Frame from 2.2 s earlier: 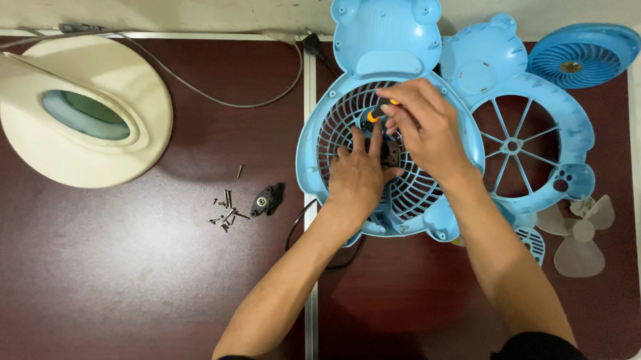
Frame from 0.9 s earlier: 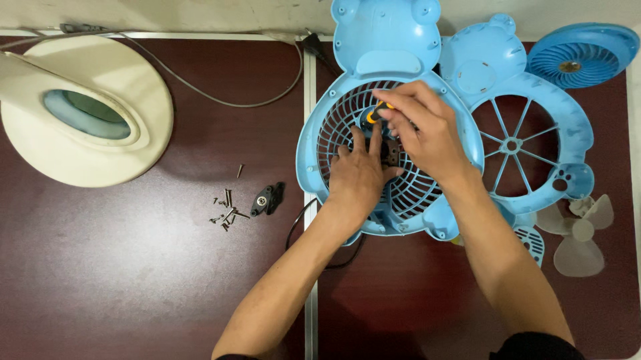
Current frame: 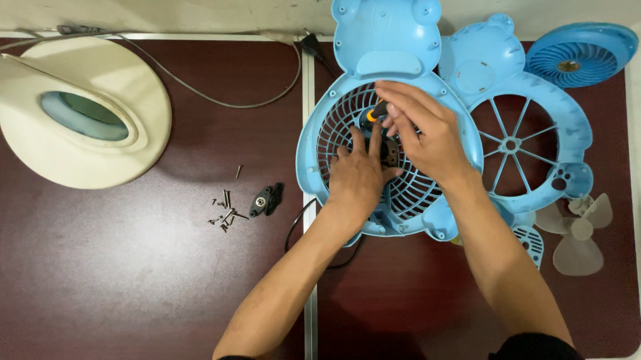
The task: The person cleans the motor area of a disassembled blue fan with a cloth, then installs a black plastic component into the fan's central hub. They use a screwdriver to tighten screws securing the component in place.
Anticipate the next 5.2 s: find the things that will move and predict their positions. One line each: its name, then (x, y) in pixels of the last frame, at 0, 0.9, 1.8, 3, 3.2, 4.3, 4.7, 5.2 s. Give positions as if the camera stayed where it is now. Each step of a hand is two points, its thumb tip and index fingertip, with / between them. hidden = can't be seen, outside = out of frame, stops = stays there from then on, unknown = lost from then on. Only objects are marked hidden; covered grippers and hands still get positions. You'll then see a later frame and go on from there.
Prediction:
right hand: (392, 108)/(380, 91) (379, 112)/(369, 91) (387, 110)/(366, 96) (379, 113)/(360, 99) (381, 106)/(369, 87) (378, 116)/(362, 91) (377, 111)/(365, 96) (378, 114)/(367, 101)

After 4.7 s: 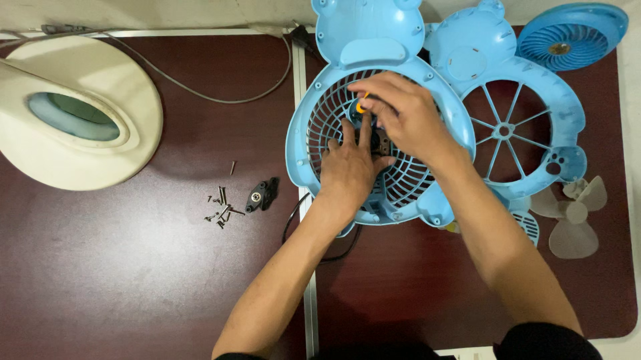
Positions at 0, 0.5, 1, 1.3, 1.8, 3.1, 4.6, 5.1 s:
orange and black screwdriver: (364, 104) (365, 105) (364, 104) (364, 103) (365, 105) (410, 104) (377, 156) (376, 156)
left hand: (394, 161)/(363, 112) (393, 160)/(364, 111) (392, 161)/(362, 114) (394, 159)/(363, 111) (393, 159)/(363, 109) (380, 161)/(370, 131) (207, 196)/(205, 196) (250, 194)/(257, 188)
right hand: (366, 102)/(352, 87) (367, 106)/(355, 92) (361, 108)/(346, 77) (360, 106)/(354, 93) (359, 105)/(359, 94) (414, 103)/(416, 77) (381, 150)/(383, 135) (381, 153)/(383, 138)

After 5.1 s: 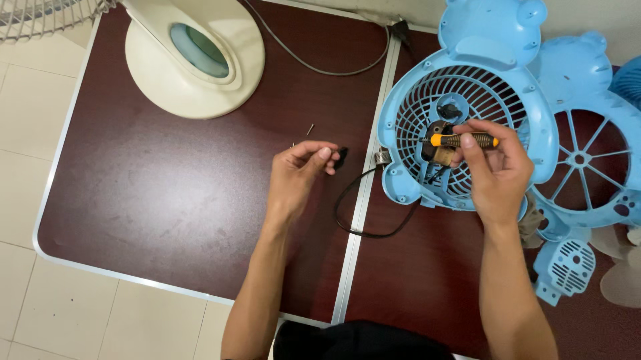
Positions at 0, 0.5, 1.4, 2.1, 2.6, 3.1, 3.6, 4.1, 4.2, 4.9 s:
orange and black screwdriver: (459, 141) (448, 173) (466, 190) (468, 186) (448, 169) (446, 165) (447, 166) (454, 167) (459, 166) (550, 193)
left hand: (329, 150)/(335, 148) (369, 169)/(373, 167) (402, 168)/(410, 162) (364, 166)/(366, 157) (308, 163)/(306, 157) (288, 153)/(287, 148) (289, 151)/(285, 147) (317, 142)/(315, 136) (340, 146)/(340, 135) (459, 147)/(469, 144)
right hand: (465, 139)/(470, 125) (466, 184)/(474, 179) (473, 199)/(483, 194) (474, 194)/(483, 191) (453, 177)/(464, 168) (452, 172)/(461, 168) (453, 172)/(463, 170) (460, 173)/(473, 170) (464, 174)/(485, 162) (550, 197)/(593, 199)

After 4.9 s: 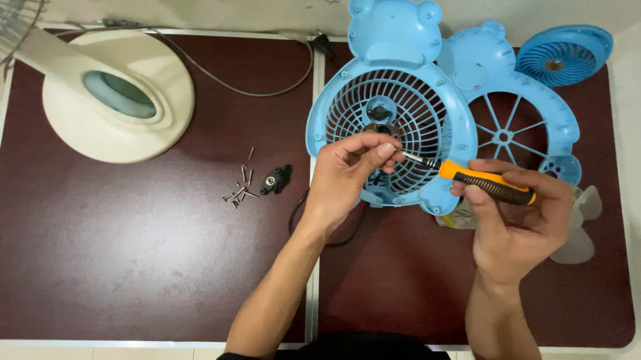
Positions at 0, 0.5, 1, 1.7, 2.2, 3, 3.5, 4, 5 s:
orange and black screwdriver: (473, 179) (470, 182) (465, 181) (507, 165) (487, 118) (450, 101) (440, 99) (434, 99) (428, 99)
small metal screw: (400, 151) (400, 153) (399, 154) (434, 137) (427, 110) (409, 104) (402, 108) (397, 110) hidden
left hand: (389, 149)/(398, 144) (393, 152)/(401, 147) (393, 154)/(402, 147) (408, 157)/(405, 145) (410, 174)/(393, 130) (415, 175)/(397, 130) stops
right hand: (473, 182)/(508, 178) (469, 186)/(497, 180) (465, 187)/(494, 180) (511, 168)/(544, 164) (485, 117)/(508, 110) (446, 100)/(463, 89) (434, 100)/(450, 87) (426, 99)/(441, 86) (421, 100)/(430, 82)

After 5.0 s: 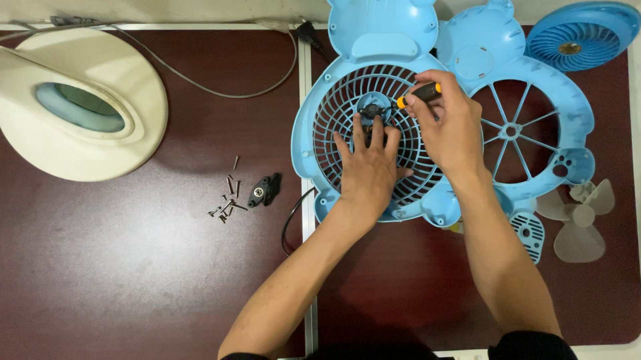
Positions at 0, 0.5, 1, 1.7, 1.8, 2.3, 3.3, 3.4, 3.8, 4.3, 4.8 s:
right hand: (409, 97)/(418, 78) (410, 95)/(417, 72) (419, 90)/(421, 73) (414, 91)/(415, 78) (412, 93)/(414, 78) (410, 93)/(410, 78) (405, 95)/(405, 78) (408, 93)/(408, 76) (408, 91)/(405, 81) (405, 94)/(402, 77) (413, 86)/(409, 74)

